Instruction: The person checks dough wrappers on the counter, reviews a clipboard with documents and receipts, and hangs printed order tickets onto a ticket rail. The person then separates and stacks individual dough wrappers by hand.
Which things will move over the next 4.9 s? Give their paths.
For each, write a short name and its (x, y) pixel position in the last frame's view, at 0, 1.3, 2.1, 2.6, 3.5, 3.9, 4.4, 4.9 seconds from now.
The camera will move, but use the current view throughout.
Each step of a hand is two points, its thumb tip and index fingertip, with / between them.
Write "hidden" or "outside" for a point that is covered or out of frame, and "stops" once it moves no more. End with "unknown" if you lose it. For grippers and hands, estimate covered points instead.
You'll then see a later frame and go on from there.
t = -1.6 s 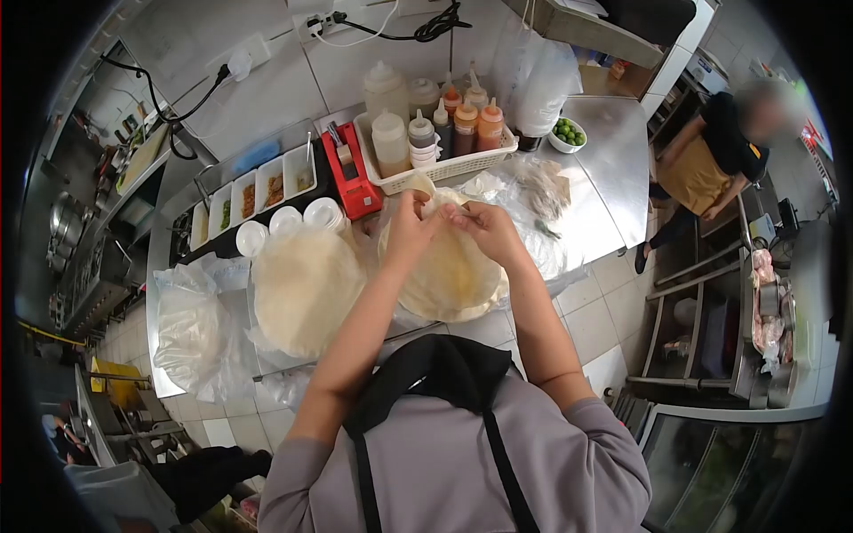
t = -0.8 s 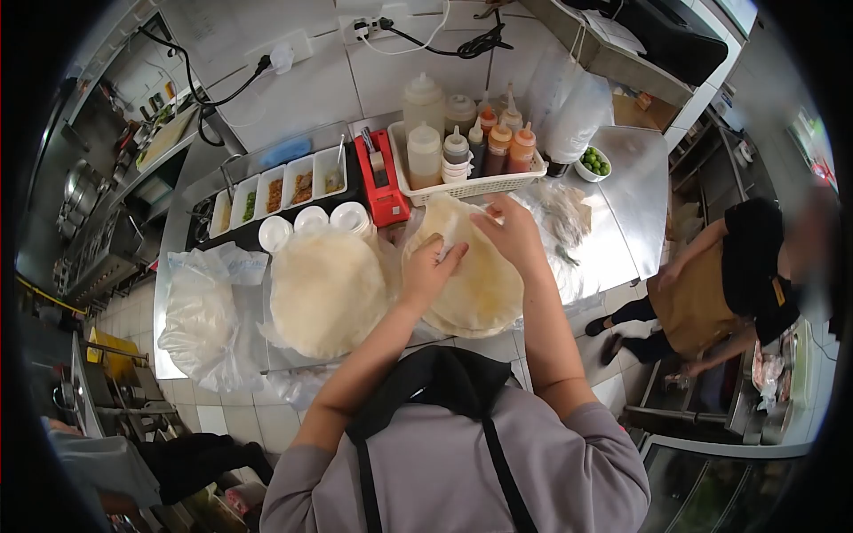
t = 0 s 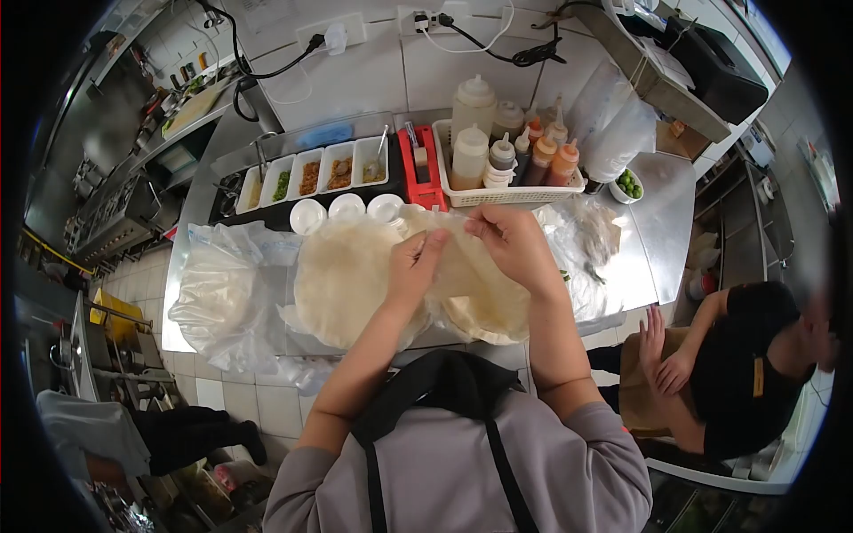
thin round dough wrapper: (460, 264) (330, 319) stops
black clipboard with yellow, pink and white papers: hidden hidden hidden (531, 330) (449, 409) (269, 380) (270, 391) (275, 379)
left hand: (440, 232)/(441, 255) (292, 392)/(294, 393) (348, 455)/(345, 453) (350, 447)/(348, 444) (328, 457)/(336, 440) (208, 391)/(219, 374) (213, 378)/(222, 364) (233, 402)/(244, 397)
right hand: (471, 222)/(475, 224) (517, 296)/(524, 293) (509, 315)/(513, 311) (525, 326)/(528, 322) (474, 491)/(484, 465) (343, 485)/(342, 467) (336, 444)/(341, 430) (342, 441)/(336, 427)

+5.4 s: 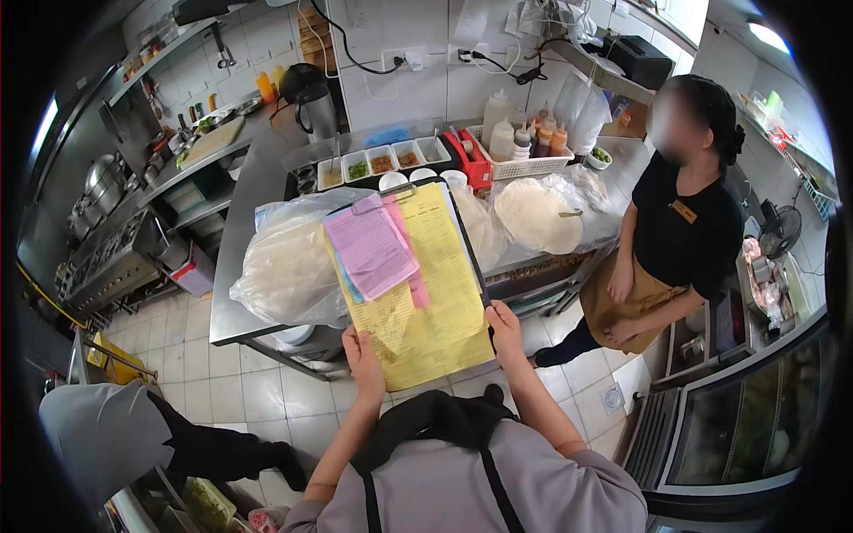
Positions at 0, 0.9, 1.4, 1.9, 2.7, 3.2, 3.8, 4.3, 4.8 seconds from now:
black clipboard with yellow, pink and white papers: (411, 282) (442, 259) (443, 257) (440, 256) stops
left hand: (363, 333)/(364, 323) (414, 307)/(412, 295) (434, 291)/(424, 271) (446, 307)/(446, 270) (385, 200)/(390, 198) (371, 201)/(378, 205) (387, 214)/(388, 213) stops
right hand: (488, 309)/(479, 309) (498, 278)/(492, 279) (500, 277)/(490, 269) (499, 264)/(489, 260) (445, 216)/(448, 207) (416, 277)/(410, 255) (418, 276)/(407, 258) (423, 272)/(422, 249) (451, 257)/(467, 236)

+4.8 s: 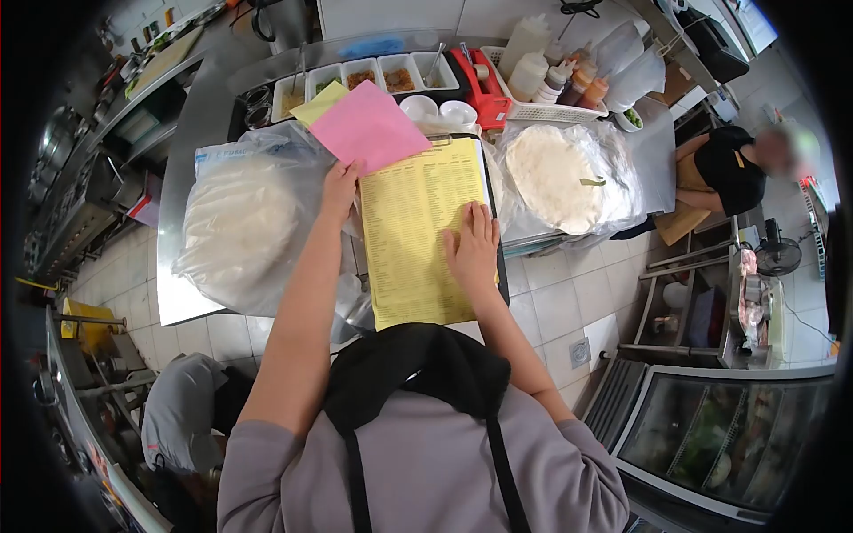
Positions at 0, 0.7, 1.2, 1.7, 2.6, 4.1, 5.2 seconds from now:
right hand: (449, 232)/(472, 205) (419, 278)/(412, 251) (394, 281)/(376, 255) (387, 274)/(374, 247) (401, 199)/(389, 176) (398, 246)/(390, 220) (395, 262)/(379, 241)

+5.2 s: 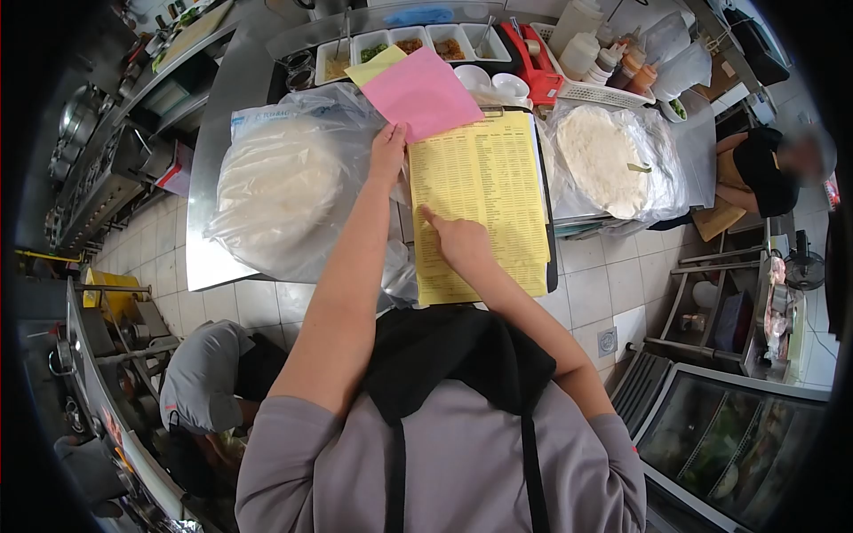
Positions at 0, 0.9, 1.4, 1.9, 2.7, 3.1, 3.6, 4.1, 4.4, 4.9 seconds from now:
black clipboard with yellow, pink and white papers: (480, 203) (480, 203) (480, 203) (480, 203) (480, 203) (480, 203) (480, 203) (481, 210) (490, 222) (614, 301)
left hand: (403, 123)/(410, 121) (402, 123)/(411, 123) (401, 122)/(410, 123) (402, 120)/(410, 123) (402, 120)/(410, 126) (401, 121)/(409, 126) (401, 123)/(410, 120) (417, 124)/(419, 121) (439, 154)/(438, 140) (570, 337)/(582, 336)
right hand: (444, 231)/(428, 208) (448, 250)/(437, 228) (456, 264)/(441, 242) (454, 264)/(436, 241) (454, 266)/(437, 240) (456, 263)/(441, 239) (550, 293)/(553, 290) (494, 289)/(494, 274) (499, 300)/(498, 284) (587, 372)/(587, 355)

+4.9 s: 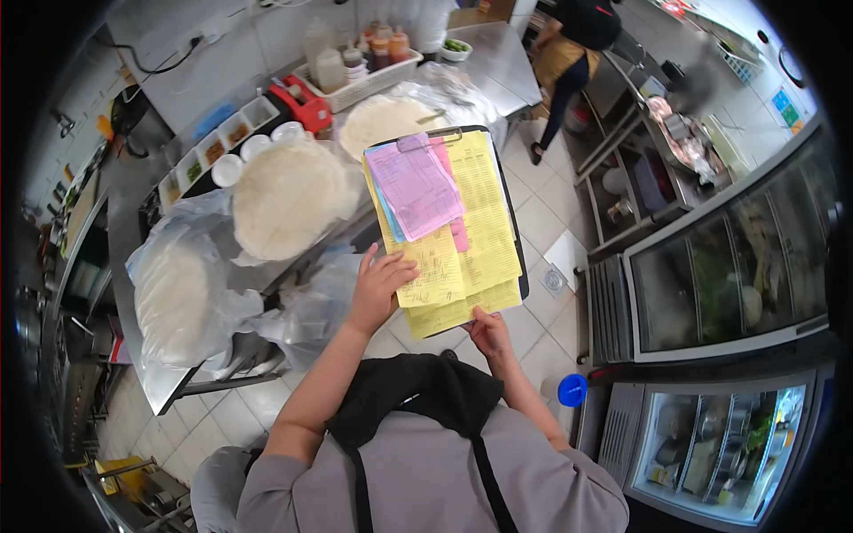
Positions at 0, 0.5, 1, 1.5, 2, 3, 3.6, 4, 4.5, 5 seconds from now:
black clipboard with yellow, pink and white papers: (446, 231) (505, 214) (408, 180) (387, 163) (398, 142) (408, 116) (394, 140) stops
left hand: (408, 284)/(414, 275) (493, 310)/(494, 261) (420, 269)/(410, 241) (388, 243)/(385, 235) (337, 114)/(339, 121) (319, 82)/(321, 90) (321, 81)/(323, 91) (318, 87)/(320, 97) (330, 96)/(332, 105) (334, 96)/(334, 105)
right hand: (477, 307)/(470, 294) (526, 282)/(518, 270) (453, 219)/(442, 217) (434, 205)/(424, 204) (469, 174)/(469, 176) (398, 188)/(390, 173) (375, 156)/(351, 154) (366, 145)/(349, 132) stops

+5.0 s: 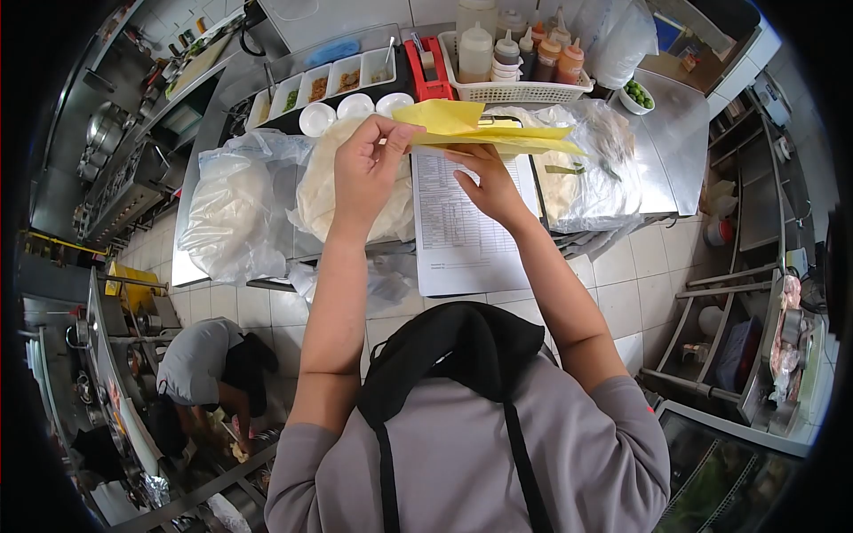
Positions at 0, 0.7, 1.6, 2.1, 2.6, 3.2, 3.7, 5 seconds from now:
left hand: (407, 126)/(408, 136) (401, 127)/(408, 137) (426, 271)/(418, 208) (433, 271)/(450, 218) (424, 196)/(438, 162) (431, 119)/(422, 106) (446, 167)/(435, 169) (434, 248)/(432, 244)
right hand: (459, 174)/(448, 155) (458, 178)/(448, 159) (470, 175)/(478, 141) (474, 164)/(477, 135) (471, 159)/(471, 148) (461, 295)/(449, 274) (431, 302)/(420, 280) (448, 264)/(457, 244)

